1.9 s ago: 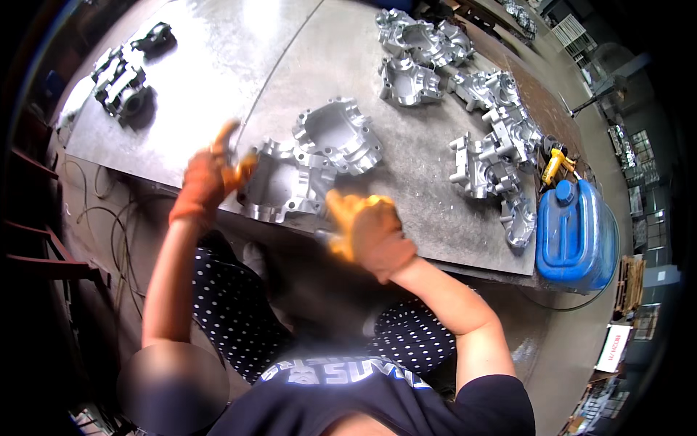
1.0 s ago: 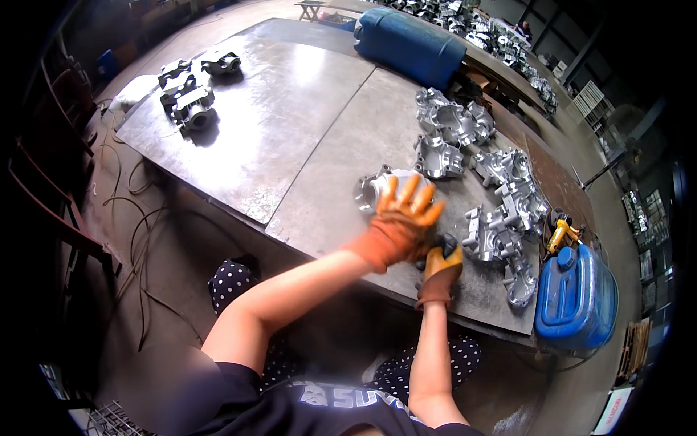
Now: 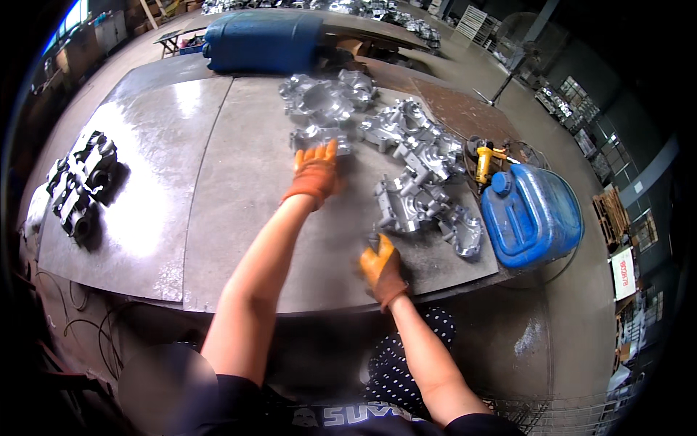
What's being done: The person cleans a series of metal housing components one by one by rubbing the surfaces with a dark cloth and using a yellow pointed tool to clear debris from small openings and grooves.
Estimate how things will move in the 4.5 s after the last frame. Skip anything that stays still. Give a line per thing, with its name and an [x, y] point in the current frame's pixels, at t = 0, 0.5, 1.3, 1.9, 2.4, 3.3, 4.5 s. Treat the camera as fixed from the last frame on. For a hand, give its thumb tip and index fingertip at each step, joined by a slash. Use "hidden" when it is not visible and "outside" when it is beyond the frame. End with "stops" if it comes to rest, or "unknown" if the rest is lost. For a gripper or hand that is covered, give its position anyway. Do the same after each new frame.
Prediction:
dark gray pointed hand tool: [376, 242] [371, 240] [312, 201] [360, 193] [303, 228] [294, 231] hidden
silver metal housing half: [319, 142] [269, 197] [197, 208] stops
silver metal housing half: [321, 106] [321, 106] [271, 188] [257, 260] [250, 251] [255, 252] [247, 278]
left hand: [342, 179]/[332, 143] [271, 226]/[271, 210] [261, 229]/[263, 207] [232, 278]/[250, 278] [275, 297]/[261, 272] [278, 295]/[265, 283] [237, 323]/[238, 310]
right hand: [358, 245]/[367, 240] [362, 237]/[363, 237] [302, 212]/[306, 189] [350, 193]/[359, 184] [310, 240]/[309, 228] [308, 248]/[302, 234] [314, 289]/[304, 281]

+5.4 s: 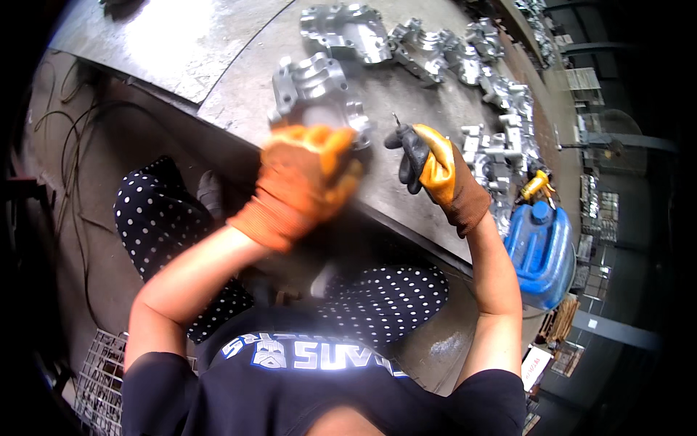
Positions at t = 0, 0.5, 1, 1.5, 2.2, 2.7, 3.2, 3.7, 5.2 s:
dark gray pointed hand tool: [408, 147] [426, 157] [415, 184] [410, 158] hidden hidden hidden hidden [379, 138]
silver metal housing half: [346, 33] [346, 33] [346, 33] [325, 42] [302, 58] [302, 58] [302, 58] [302, 58] [284, 60]
silver metal housing half: [318, 109] [375, 124] [371, 132] [374, 115] [390, 92] [389, 99] [389, 98] [379, 97] [366, 98]
left hand: [349, 176]/[349, 135] [350, 177]/[353, 151] [361, 181]/[359, 157] [342, 108]/[353, 69] [381, 134]/[395, 98] [388, 146]/[387, 128] [390, 147]/[387, 131] [376, 153]/[378, 125] [276, 125]/[296, 94]
right hand: [404, 135]/[392, 147] [438, 157]/[442, 154] [423, 188]/[432, 180] [411, 158]/[410, 156] [426, 147]/[435, 143] [429, 146]/[437, 145] [429, 144]/[436, 145] [423, 159]/[426, 153] [375, 157]/[371, 123]

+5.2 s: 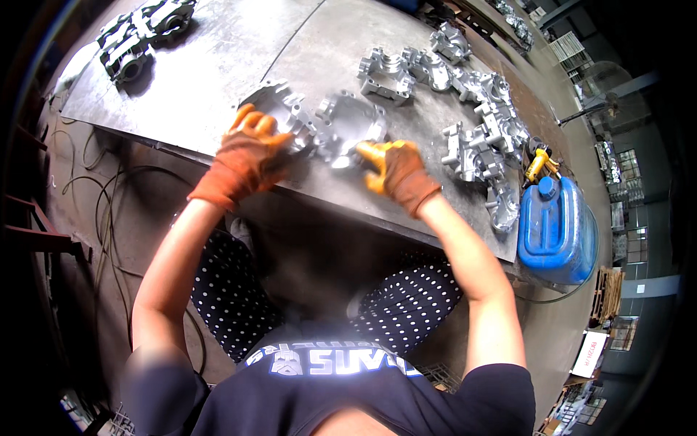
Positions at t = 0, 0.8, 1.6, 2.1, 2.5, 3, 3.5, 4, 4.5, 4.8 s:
dark gray pointed hand tool: [368, 159] [382, 125] [365, 116] [355, 122] [347, 126] [338, 132] [336, 136] [352, 125] [346, 163] hidden
silver metal housing half: [276, 114] [327, 172] [327, 172] [327, 172] [327, 172] [327, 172] [327, 172] [327, 172] [290, 153] [294, 151]
silver metal housing half: [348, 129] [319, 105] [306, 104] [304, 103] [300, 98] [296, 97] [300, 100] [302, 98] [294, 98] [294, 98]
left hand: [281, 166]/[291, 139] [321, 156]/[323, 109] [330, 154]/[323, 112] [334, 158]/[326, 112] [320, 158]/[321, 119] [289, 152]/[308, 114] [279, 154]/[307, 116] [286, 141]/[309, 102] [306, 194]/[299, 164] [311, 194]/[304, 164]
right hand: [368, 176]/[358, 148] [383, 135]/[388, 119] [368, 114]/[374, 108] [373, 116]/[374, 104] [380, 132]/[373, 122] [379, 140]/[362, 132] [353, 140]/[347, 136] [350, 125]/[345, 126] [352, 164]/[356, 156] [353, 162]/[359, 161]

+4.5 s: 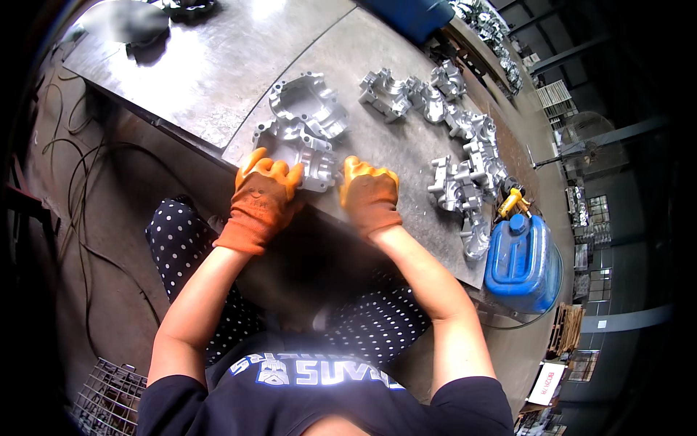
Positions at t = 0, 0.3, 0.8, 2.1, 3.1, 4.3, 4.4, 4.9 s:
dark gray pointed hand tool: [342, 178] hidden hidden hidden [332, 163] [382, 186] stops
silver metal housing half: [294, 158] [297, 157] [300, 158] [295, 151] [288, 139] [345, 159] stops
left hand: [301, 201]/[300, 170] [306, 201]/[304, 171] [309, 201]/[305, 172] [289, 206]/[293, 170] [268, 183]/[288, 149] [319, 201]/[327, 177] [330, 205]/[337, 175] [352, 202]/[341, 191]
right hand: [348, 180]/[353, 173] [350, 178]/[355, 177] [351, 183]/[357, 180] [356, 193]/[352, 186] [335, 173]/[323, 164] [384, 191]/[385, 177] stops

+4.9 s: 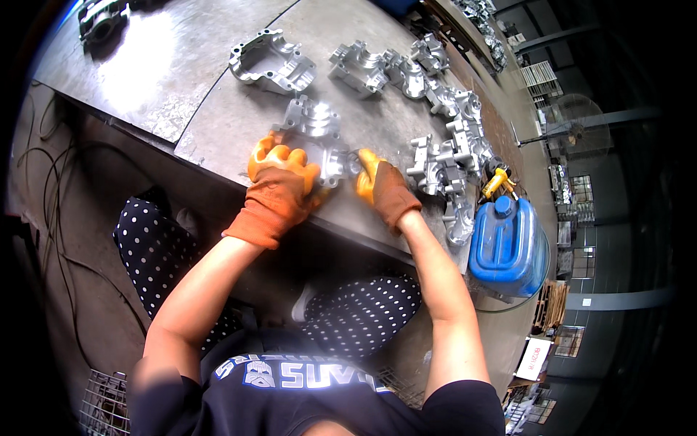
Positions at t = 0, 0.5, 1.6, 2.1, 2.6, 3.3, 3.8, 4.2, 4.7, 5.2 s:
dark gray pointed hand tool: [355, 163] [357, 165] hidden [324, 205] [362, 201] [378, 147] [359, 170] [343, 189] [396, 155] [365, 137]
silver metal housing half: [313, 144] [311, 145] [297, 151] [292, 155] [329, 139] [327, 138] [328, 137] [332, 197] stops
silver metal housing half: [272, 62] [272, 62] [272, 62] [272, 62] [272, 62] [272, 62] [272, 62] [240, 91] [357, 117] [302, 111]
left hand: [320, 191]/[308, 178] [323, 191]/[307, 180] [276, 199]/[279, 183] [254, 193]/[263, 181] [324, 173]/[341, 133] [327, 177]/[329, 132] [331, 177]/[321, 148] [268, 116]/[270, 73] [331, 172]/[359, 125] [302, 159]/[298, 122]
right hand: [358, 172]/[357, 159] [357, 175]/[360, 163] [356, 203]/[351, 195] [333, 212]/[326, 197] [357, 198]/[356, 197] [388, 146]/[387, 145] [382, 162]/[384, 158] [344, 198]/[335, 182] [391, 157]/[400, 146] [364, 145]/[374, 132]

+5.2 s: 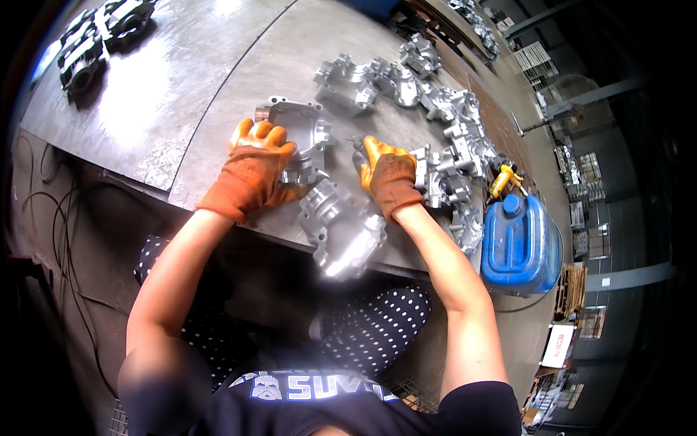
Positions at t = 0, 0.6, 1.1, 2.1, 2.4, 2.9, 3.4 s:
dark gray pointed hand tool: [360, 156] [337, 140] [334, 144] [326, 152] [323, 155] [329, 132] [371, 191]
silver metal housing half: [341, 229] [341, 229] [341, 229] [341, 229] [341, 229] [341, 229] [319, 200]
silver metal housing half: [292, 140] [291, 137] [289, 136] [273, 130] [274, 130] [275, 123] [279, 116]
left hand: [297, 189]/[288, 152] [305, 188]/[285, 157] [303, 189]/[286, 156] [249, 181]/[261, 140] [238, 171]/[261, 137] [234, 162]/[265, 126] [270, 213]/[292, 174]
right hand: [361, 164]/[370, 150] [346, 136]/[348, 129] [349, 135]/[351, 123] [361, 153]/[347, 147] [340, 160]/[335, 153] [329, 138]/[316, 138] [368, 186]/[360, 186]

